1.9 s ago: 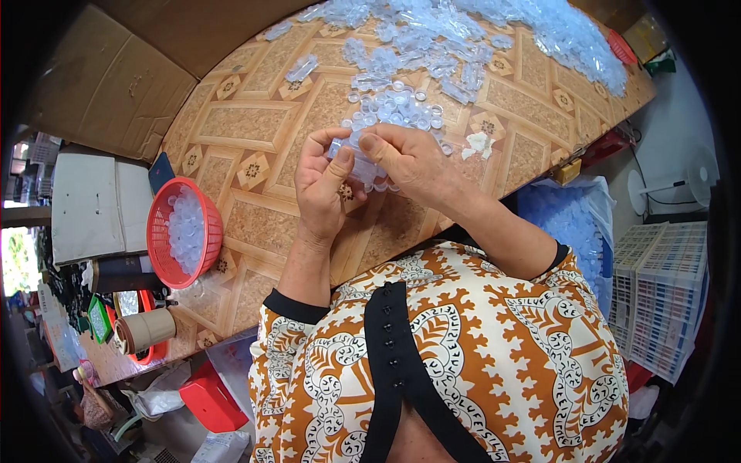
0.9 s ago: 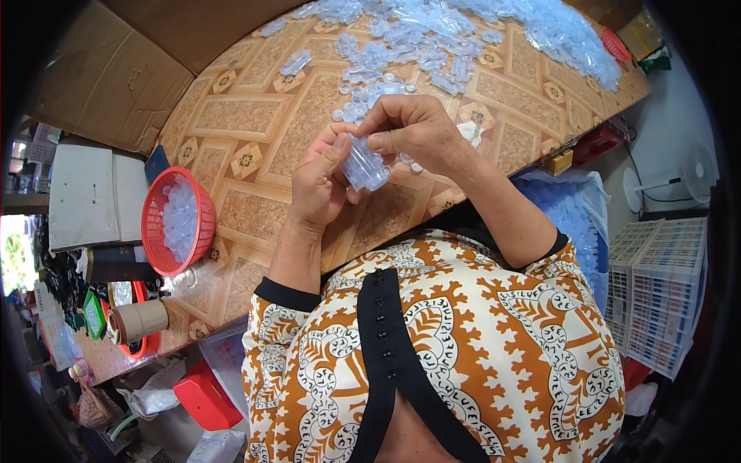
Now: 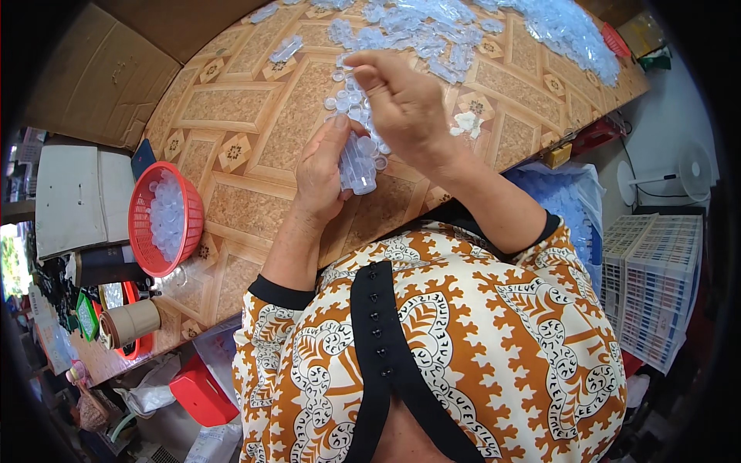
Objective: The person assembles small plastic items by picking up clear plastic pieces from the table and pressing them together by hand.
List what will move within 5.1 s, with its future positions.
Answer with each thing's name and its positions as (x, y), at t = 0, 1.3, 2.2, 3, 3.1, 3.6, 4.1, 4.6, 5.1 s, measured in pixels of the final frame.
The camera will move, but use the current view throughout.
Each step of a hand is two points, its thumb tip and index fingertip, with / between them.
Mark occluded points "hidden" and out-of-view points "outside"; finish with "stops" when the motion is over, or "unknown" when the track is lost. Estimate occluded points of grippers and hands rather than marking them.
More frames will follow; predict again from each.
bunch of clear plastic cases: (358, 166) (305, 211) hidden (237, 233) stops
clear plastic shell: (286, 49) (286, 49) (280, 54) (335, 39) stops
clear plastic shell: (263, 13) (263, 13) (263, 13) (263, 13) (263, 13) (276, 19) (357, 7) (341, 25) (324, 47)
clump of clear plastic shells: hidden hidden hidden (381, 34) (385, 36) (373, 43) (362, 28) (355, 31) (356, 36)
left hand: (337, 119)/(364, 128) (291, 178)/(295, 183) (279, 70)/(264, 74) (277, 53)/(269, 34) (260, 46)/(251, 30) (264, 36)/(262, 28) (335, 21)/(341, 19) (340, 44)/(347, 52) (308, 71)/(312, 67)
right hand: (360, 71)/(353, 64) (350, 45)/(340, 46) (384, 25)/(377, 21) (404, 21)/(397, 13) (403, 22)/(396, 15) (388, 36)/(378, 25) (377, 31)/(364, 14) (368, 29)/(357, 26) (381, 30)/(368, 28)

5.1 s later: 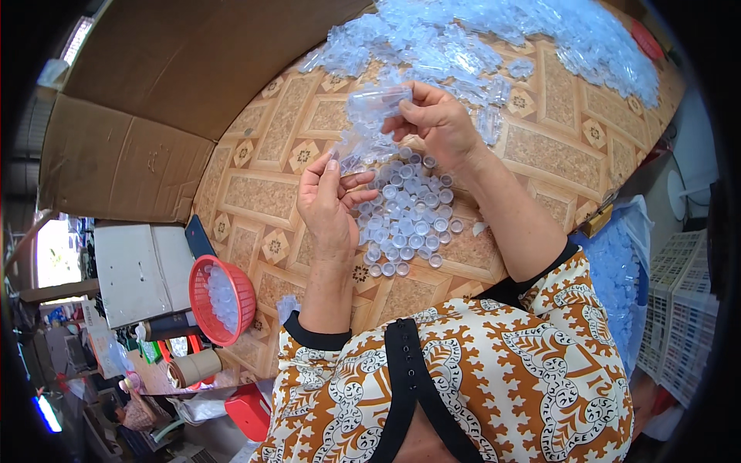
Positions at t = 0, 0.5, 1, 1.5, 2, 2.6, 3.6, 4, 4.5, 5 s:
clear plastic shell: (337, 156) (349, 165) (362, 175) (329, 175) (312, 178) (309, 180) stops
clump of clear plastic shells: (373, 119) (362, 155) (385, 139) hidden hidden hidden hidden hidden hidden hidden
clear plastic shell: hidden hidden (312, 63) (312, 63) (312, 63) (312, 63) (312, 63) (312, 63) (309, 66) (328, 84)
left hand: (332, 164)/(337, 154) (349, 179)/(340, 163) (381, 204)/(352, 181) (360, 187)/(330, 172) (351, 177)/(317, 166) (356, 180)/(318, 164) (359, 177)/(322, 158) (359, 178)/(323, 158) stops
right hand: (397, 109)/(383, 106) (378, 153)/(367, 144) (405, 130)/(385, 121) (467, 67)/(474, 47) (398, 74)/(387, 65) (365, 80)/(361, 61) (352, 70)/(351, 62) (379, 80)/(368, 68) (322, 66)/(311, 56) (341, 78)/(333, 74)

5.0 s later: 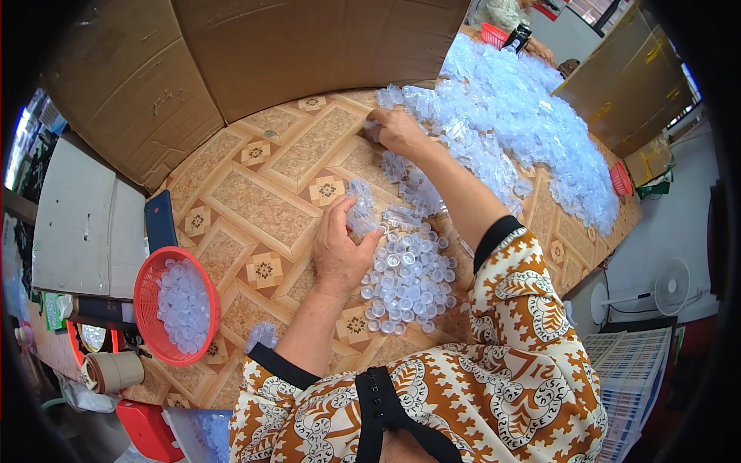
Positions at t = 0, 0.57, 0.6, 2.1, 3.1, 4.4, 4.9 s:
clear plastic shell: (372, 126) (344, 160) (335, 159) (299, 161) stops
clear plastic shell: hidden hidden hidden (390, 99) (386, 137) stops
right hand: (380, 127)/(372, 118) (383, 125)/(379, 125) (387, 124)/(383, 121) (391, 120)/(387, 108) (405, 145)/(391, 127) (429, 138)/(420, 126) (456, 138)/(441, 124)

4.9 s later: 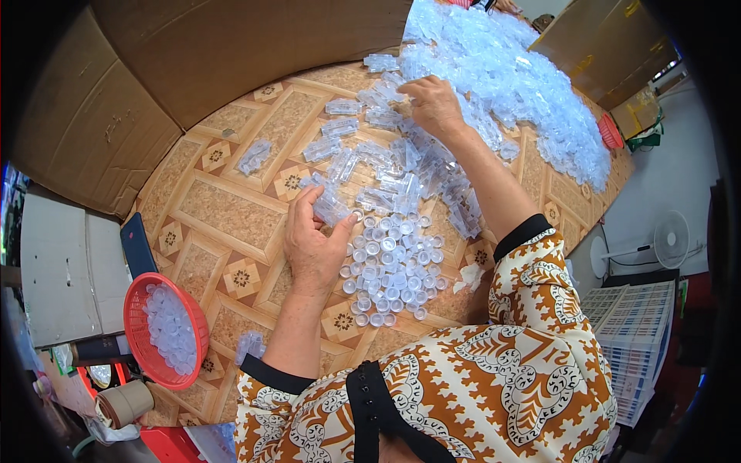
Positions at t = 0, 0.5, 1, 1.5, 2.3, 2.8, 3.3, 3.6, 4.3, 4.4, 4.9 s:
clear plastic shell: (331, 208) (333, 207) (331, 206) (331, 202) (364, 231) (366, 235) (363, 238) stops
clear plastic shell with round hole: hidden (369, 100) (362, 105) (375, 110) (367, 232) (368, 235) (365, 238) stops
left hand: (346, 218)/(320, 189) (353, 221)/(323, 192) (351, 219)/(321, 191) (350, 214)/(322, 186) (383, 261)/(346, 202) (380, 266)/(345, 204) (373, 267)/(337, 210) (370, 269)/(335, 212) (371, 274)/(341, 219) stops
right hand: (421, 101)/(404, 89) (376, 106)/(357, 84) (380, 111)/(352, 88) (386, 115)/(368, 101) (382, 266)/(356, 195) (381, 272)/(360, 199) (377, 279)/(362, 205) (380, 283)/(365, 206) stops

